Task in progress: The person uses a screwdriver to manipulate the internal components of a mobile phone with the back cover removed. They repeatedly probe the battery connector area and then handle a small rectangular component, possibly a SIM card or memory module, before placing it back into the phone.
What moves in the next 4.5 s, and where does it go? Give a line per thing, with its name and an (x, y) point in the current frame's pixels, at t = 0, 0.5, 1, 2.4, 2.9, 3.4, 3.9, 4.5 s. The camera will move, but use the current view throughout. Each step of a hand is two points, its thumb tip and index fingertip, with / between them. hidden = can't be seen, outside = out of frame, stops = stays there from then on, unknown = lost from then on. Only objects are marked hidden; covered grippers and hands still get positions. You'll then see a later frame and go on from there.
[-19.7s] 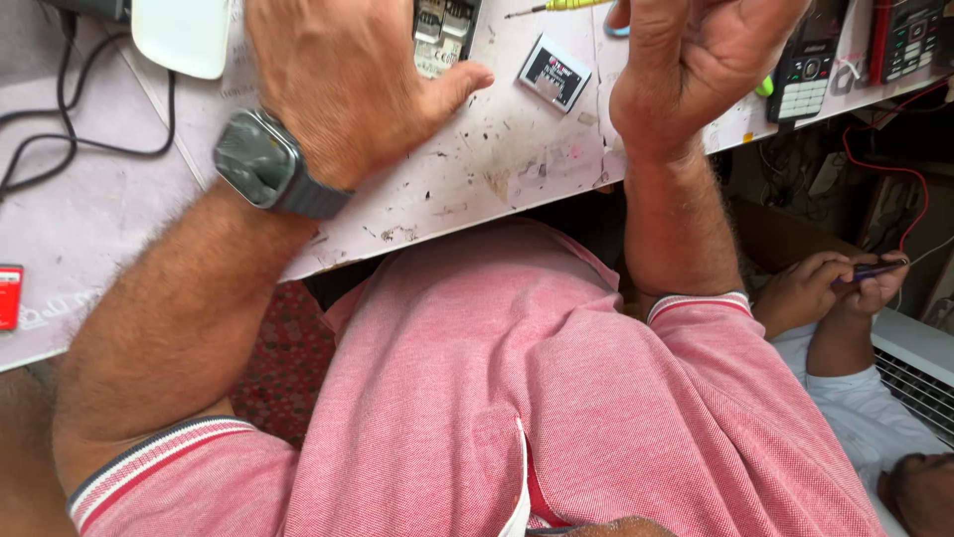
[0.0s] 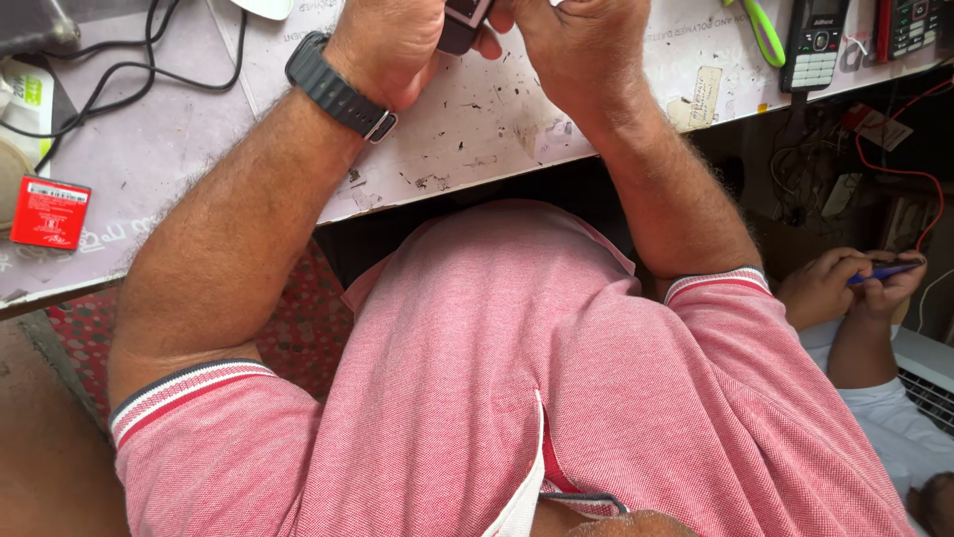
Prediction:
keypad mobile phone: (467, 18) outside outside outside outside outside outside outside

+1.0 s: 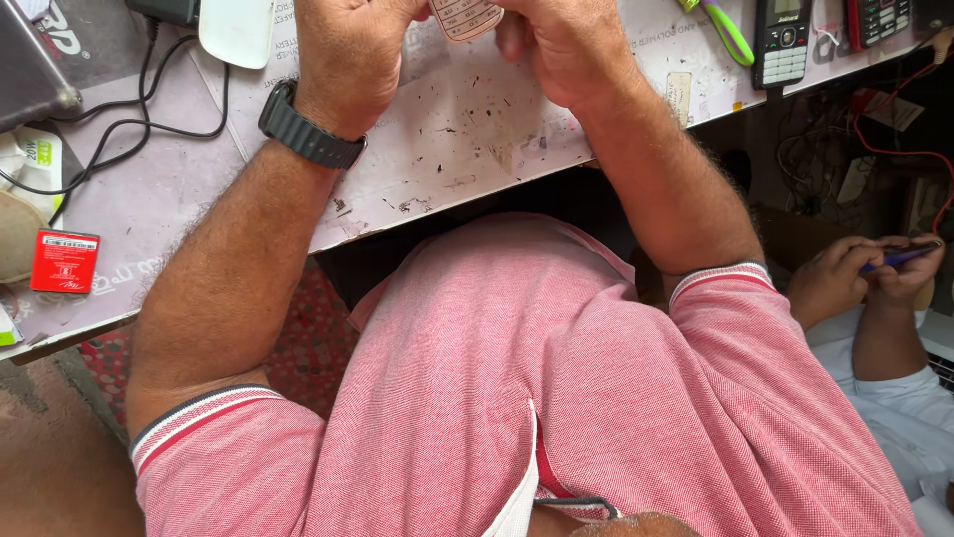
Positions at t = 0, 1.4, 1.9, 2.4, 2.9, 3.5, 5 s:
keypad mobile phone: (464, 9) (467, 14) outside outside outside (465, 1) (459, 2)
left hand: outside outside/(429, 22) outside outside outside outside outside
right hand: outside/(488, 0) outside/(503, 3) outside/(489, 3) outside/(490, 7) outside/(488, 7) outside/(499, 6) (488, 6)/(495, 8)

